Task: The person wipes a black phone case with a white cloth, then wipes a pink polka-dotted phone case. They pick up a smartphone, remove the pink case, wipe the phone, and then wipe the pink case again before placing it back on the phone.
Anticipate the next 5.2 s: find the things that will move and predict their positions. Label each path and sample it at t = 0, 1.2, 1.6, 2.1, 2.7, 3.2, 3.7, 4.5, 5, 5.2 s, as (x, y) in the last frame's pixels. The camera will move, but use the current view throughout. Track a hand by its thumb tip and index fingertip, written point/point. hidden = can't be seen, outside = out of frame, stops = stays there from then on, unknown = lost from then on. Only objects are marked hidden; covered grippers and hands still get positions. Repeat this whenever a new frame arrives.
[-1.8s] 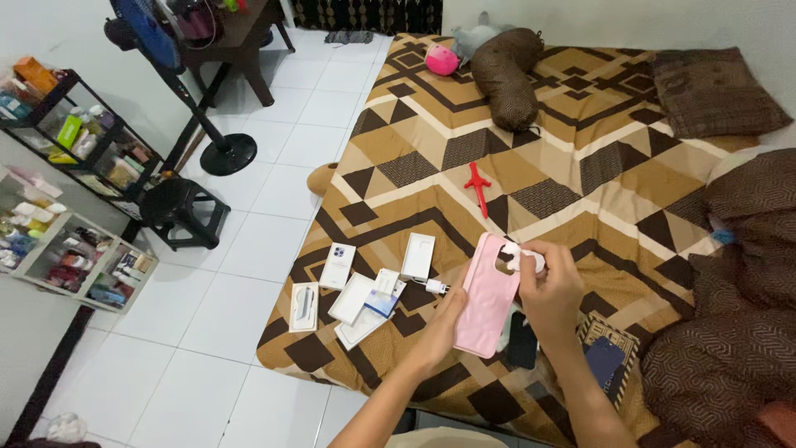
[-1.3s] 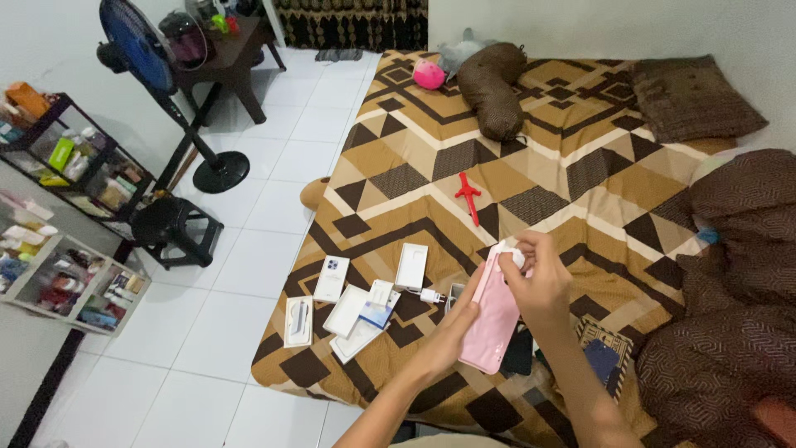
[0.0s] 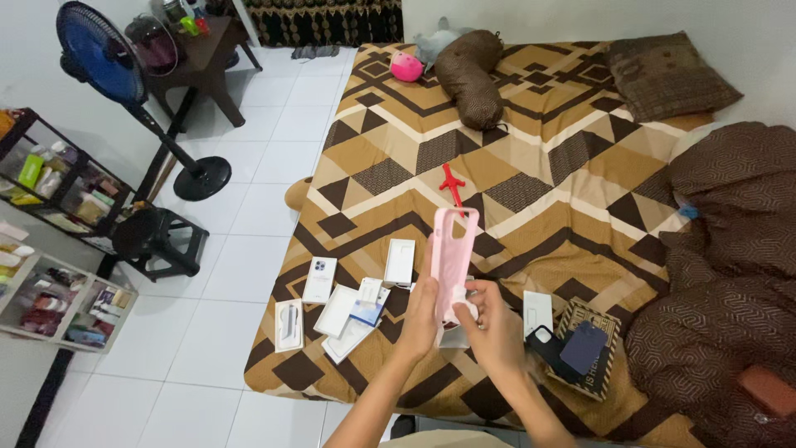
pink polka-dotted phone case: (453, 264) (482, 294) (483, 288) (483, 291) (469, 265) (491, 304) (490, 305) (459, 266) (469, 289) (470, 277)
small white cloth: (463, 307) hidden (483, 252) (489, 243) (478, 311) (515, 255) (509, 261) (469, 311) (489, 299) (461, 325)
left hand: (429, 279)/(434, 253) (454, 291)/(459, 262) (456, 287)/(460, 252) (457, 292)/(461, 255) (451, 281)/(450, 246) (468, 309)/(472, 273) (469, 304)/(477, 275) (442, 274)/(439, 239) (464, 289)/(466, 269) (451, 277)/(455, 253)
right hand: (456, 307)/(468, 289) (481, 271)/(482, 265) (497, 261)/(492, 253) (498, 260)/(492, 253) (475, 306)/(481, 295) (514, 246)/(516, 245) (501, 254)/(502, 249) (482, 308)/(479, 297) (498, 301)/(490, 284) (472, 322)/(466, 308)

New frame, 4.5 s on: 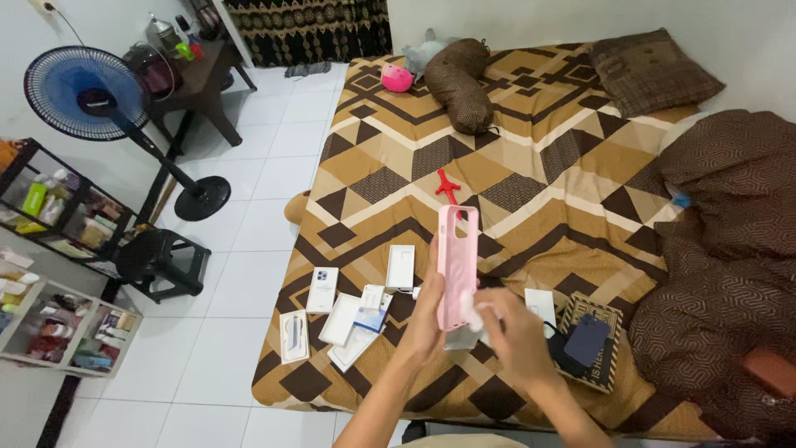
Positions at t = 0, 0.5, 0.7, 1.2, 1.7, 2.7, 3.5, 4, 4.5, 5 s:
pink polka-dotted phone case: (458, 266) (469, 289) (470, 277) (474, 294) (486, 308) (466, 286) (467, 276) (457, 269) (456, 273) (443, 269)
small white cloth: (470, 310) (489, 298) (463, 324) (487, 245) (485, 250) (494, 251) hidden hidden hidden hidden
left hand: (441, 274)/(438, 241) (464, 289)/(466, 270) (451, 278)/(454, 254) (459, 287)/(462, 257) (471, 299)/(472, 269) (442, 274)/(447, 256) (453, 283)/(454, 265) (442, 281)/(444, 259) (428, 275)/(443, 253) (410, 268)/(422, 252)
right hand: (483, 306)/(479, 296) (498, 299)/(489, 283) (473, 321)/(467, 307) (496, 289)/(482, 264) (507, 257)/(487, 239) (499, 269)/(494, 240) (467, 312)/(460, 279) (467, 329)/(449, 290) (461, 335)/(440, 293) (471, 346)/(440, 309)

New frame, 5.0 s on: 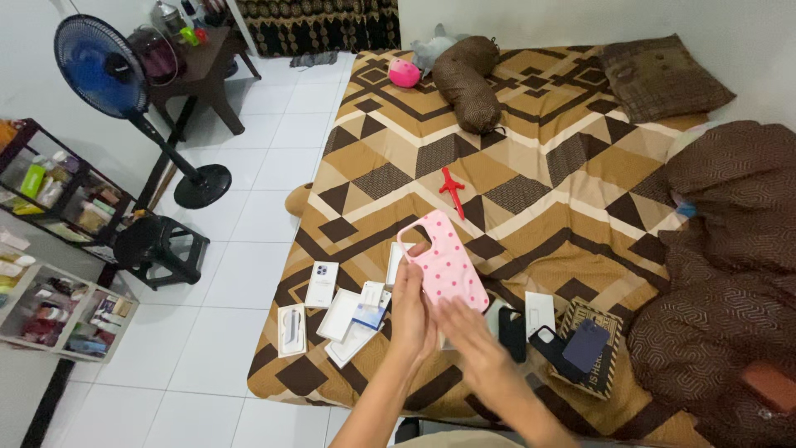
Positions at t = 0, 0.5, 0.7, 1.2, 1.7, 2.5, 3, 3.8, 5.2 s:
pink polka-dotted phone case: (444, 265) (456, 285) (470, 301) (472, 332) (472, 314) (432, 270) (437, 273) (449, 292) (460, 267)
small white cloth: hidden hidden hidden hidden hidden hidden hidden (452, 247) (475, 304)
left hand: (411, 263)/(424, 247) (435, 272)/(445, 253) (448, 281)/(454, 259) (473, 296)/(476, 275) (464, 285)/(467, 276) (404, 269)/(406, 256) (431, 273)/(427, 253) (474, 297)/(427, 248) (471, 265)/(466, 261)
right hand: (469, 343)/(440, 305) (479, 323)/(455, 279) (497, 286)/(480, 238) (487, 284)/(462, 259) (490, 263)/(480, 246) (467, 309)/(473, 282) (476, 305)/(467, 289) (469, 274)/(463, 239) (486, 330)/(486, 306)

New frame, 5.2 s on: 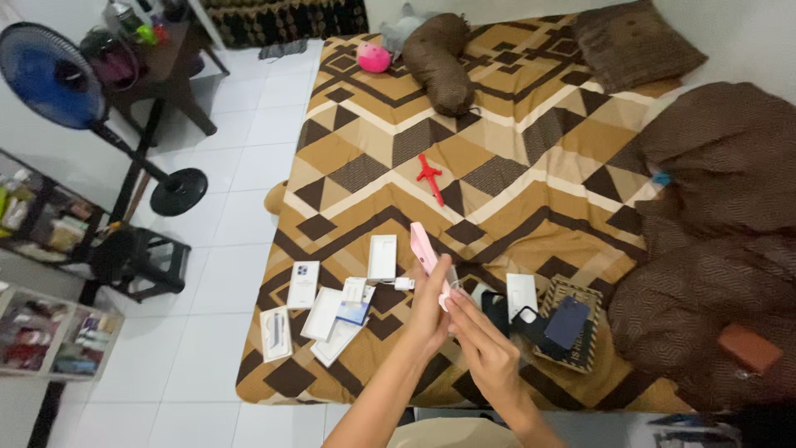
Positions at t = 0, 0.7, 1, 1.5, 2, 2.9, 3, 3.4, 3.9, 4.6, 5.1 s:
pink polka-dotted phone case: (430, 261) (570, 297) (575, 315) (555, 301) (536, 309) (490, 323) (504, 313) (543, 325) (545, 323) (543, 325) (540, 327)
small white cloth: (444, 300) (542, 281) (586, 272) (592, 277) (556, 244) (512, 298) (543, 314) (570, 354) (554, 348) (545, 349) (551, 347)
dark blue smartphone: (567, 322) (567, 322) (567, 322) (567, 322) (567, 322) (567, 322) (567, 322) (567, 322) (567, 322) (548, 314) (545, 316)
left hand: (440, 259)/(437, 255) (543, 280)/(571, 291) (556, 299)/(580, 300) (543, 297)/(559, 286) (531, 304)/(543, 292) (490, 313)/(489, 311) (499, 306)/(499, 307) (536, 313)/(535, 313) (544, 314)/(536, 301) (538, 322)/(529, 306) (529, 312)/(528, 309)
right hand: (456, 325)/(453, 301) (559, 357)/(564, 311) (582, 323)/(584, 283) (564, 317)/(569, 275) (567, 277)/(569, 242) (523, 302)/(512, 283) (556, 310)/(546, 295) (561, 334)/(556, 337) (548, 335)/(550, 338) stops

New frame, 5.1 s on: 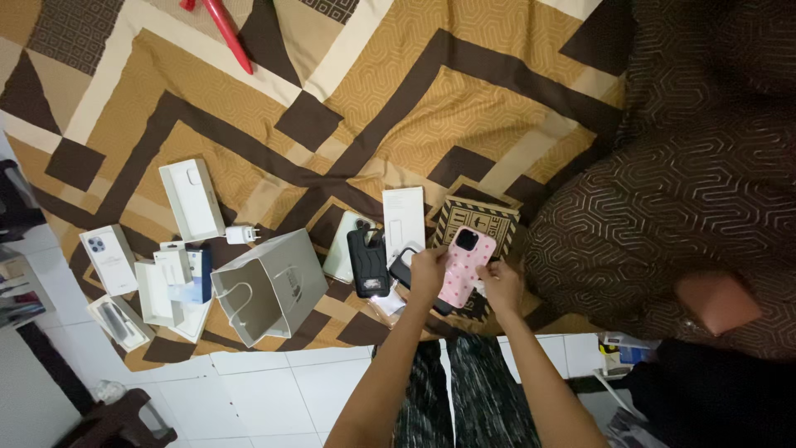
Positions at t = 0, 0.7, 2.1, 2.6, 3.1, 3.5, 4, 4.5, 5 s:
pink polka-dotted phone case: (465, 266) (464, 271) outside outside outside outside outside outside outside
small white cloth: (481, 289) (481, 294) outside outside outside outside outside outside outside
dark blue smartphone: (465, 266) (464, 272) outside outside outside outside outside outside outside
left hand: (447, 252)/(447, 243) (449, 255)/(446, 249) outside outside outside outside outside unknown
right hand: (477, 267)/(485, 271) (478, 269)/(487, 267) outside outside outside outside outside outside outside

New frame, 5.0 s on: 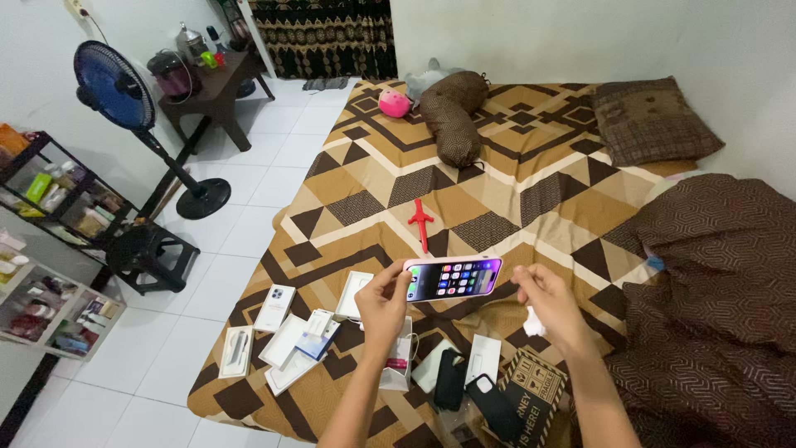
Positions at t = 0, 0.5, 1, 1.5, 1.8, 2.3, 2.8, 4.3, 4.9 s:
pink polka-dotted phone case: (451, 279) (456, 283) (461, 300) (464, 338) (458, 320) (469, 308) (472, 328) (456, 292) (458, 290)
small white cloth: (534, 322) (516, 311) (527, 318) (525, 320) (528, 318) (537, 336) (549, 339) (421, 315) hidden
dark blue smartphone: (451, 279) (456, 283) (461, 300) (464, 338) (458, 320) (469, 308) (472, 328) (456, 292) (458, 290)
left hand: (407, 274)/(406, 263) (404, 280)/(408, 269) (400, 298)/(414, 292) (430, 329)/(476, 332) (467, 353)/(451, 296) (448, 354)/(430, 268) (448, 359)/(422, 279) (448, 324)/(417, 278) (448, 327)/(418, 278)
right hand: (519, 270)/(513, 285) (517, 265)/(497, 263) (507, 264)/(497, 271) (479, 276)/(470, 281) (496, 273)/(495, 244) (499, 343)/(508, 254) (494, 368)/(505, 291) (450, 352)/(426, 327) (466, 326)/(455, 292)

